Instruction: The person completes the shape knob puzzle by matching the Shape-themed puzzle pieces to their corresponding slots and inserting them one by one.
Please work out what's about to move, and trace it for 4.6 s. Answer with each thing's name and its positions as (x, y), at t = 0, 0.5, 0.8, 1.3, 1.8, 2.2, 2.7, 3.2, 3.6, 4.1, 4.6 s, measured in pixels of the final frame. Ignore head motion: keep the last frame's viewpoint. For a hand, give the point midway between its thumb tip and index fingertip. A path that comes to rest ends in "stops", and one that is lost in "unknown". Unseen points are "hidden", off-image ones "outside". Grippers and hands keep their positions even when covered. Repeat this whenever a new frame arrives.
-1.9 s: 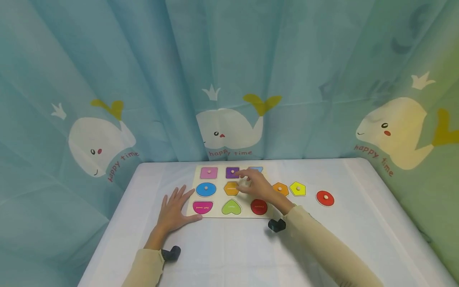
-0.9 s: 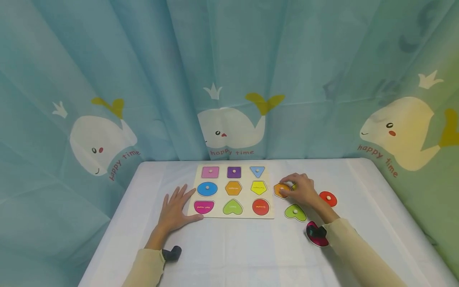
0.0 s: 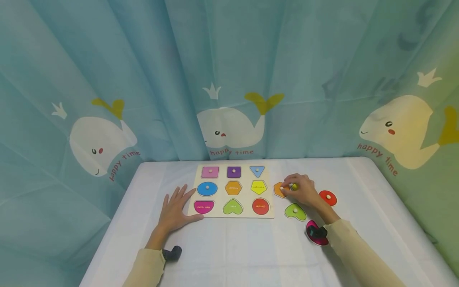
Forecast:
orange hexagon puzzle piece: (282, 189) (282, 190) (279, 185) (266, 180) (249, 181) (238, 185) (234, 188) stops
right hand: (282, 190) (281, 190) (279, 186) (266, 180) (249, 182) (238, 185) (233, 189) (232, 188) (232, 188) (232, 188) (244, 184)

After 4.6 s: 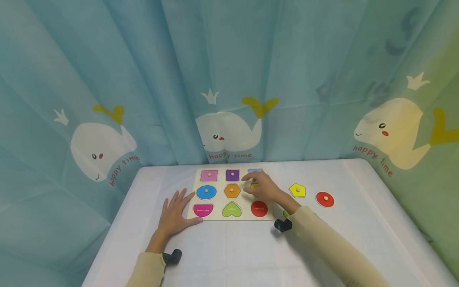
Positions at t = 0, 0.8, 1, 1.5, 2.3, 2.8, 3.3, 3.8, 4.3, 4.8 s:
yellow pentagon puzzle piece: (298, 191) (298, 191) (298, 191) (298, 189) (297, 189) (296, 189) (288, 183) (276, 180) (262, 183) (259, 187)
right hand: (243, 186) (286, 182) (292, 184) (297, 188) (298, 191) (298, 190) (290, 183) (276, 181) (262, 184) (258, 188)

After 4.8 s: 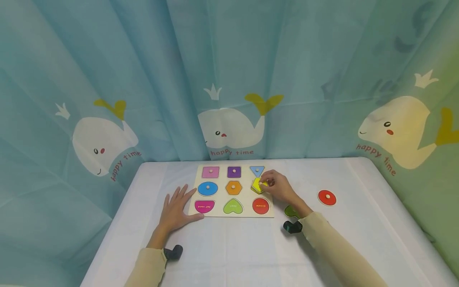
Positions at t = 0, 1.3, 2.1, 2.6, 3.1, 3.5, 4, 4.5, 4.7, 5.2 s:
magenta semicircle puzzle piece: (316, 232) (316, 232) (316, 232) (316, 232) (316, 232) (315, 231) (315, 231) (315, 231) (316, 227) (303, 200)
right hand: (260, 186) (258, 188) (278, 188) (302, 206) (315, 226) (315, 231) (315, 233) (315, 233) (316, 228) (305, 204)

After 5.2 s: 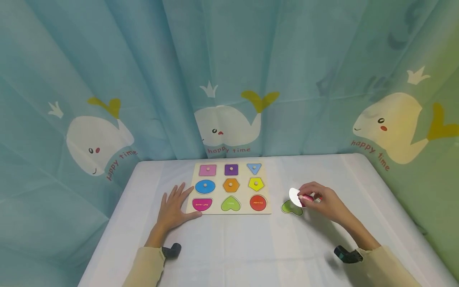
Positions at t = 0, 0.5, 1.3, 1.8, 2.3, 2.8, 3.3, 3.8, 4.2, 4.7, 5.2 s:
magenta semicircle puzzle piece: (300, 197) (278, 185) (235, 184) (211, 192) (202, 201) stops
right hand: (302, 201) (278, 185) (234, 185) (210, 193) (201, 201) (201, 204) (201, 204) (201, 201) (221, 195) (255, 190) (281, 194)

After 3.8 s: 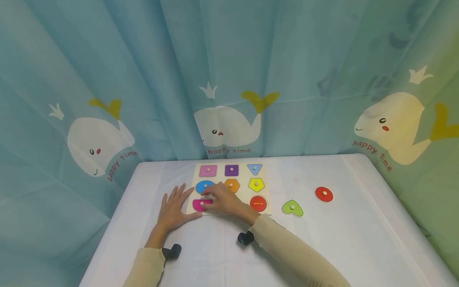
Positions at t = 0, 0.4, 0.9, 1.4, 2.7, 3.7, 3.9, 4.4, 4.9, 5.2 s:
green heart puzzle piece: (292, 208) (292, 208) (292, 208) (292, 208) (292, 207) (292, 207) (292, 207) (291, 204) (283, 198) (274, 195)
right hand: (202, 201) (221, 196) (255, 191) (281, 195) (293, 209) (293, 209) (293, 209) (291, 206) (283, 200) (273, 197)

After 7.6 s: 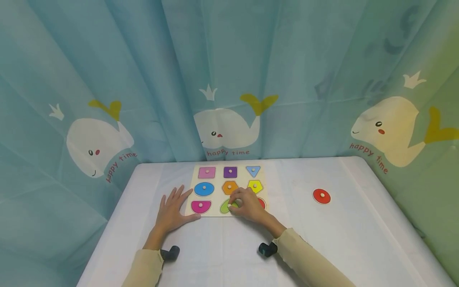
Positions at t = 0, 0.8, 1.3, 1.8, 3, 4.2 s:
right hand: (229, 208) (229, 206) (253, 191) (292, 182) (322, 197) (323, 197)

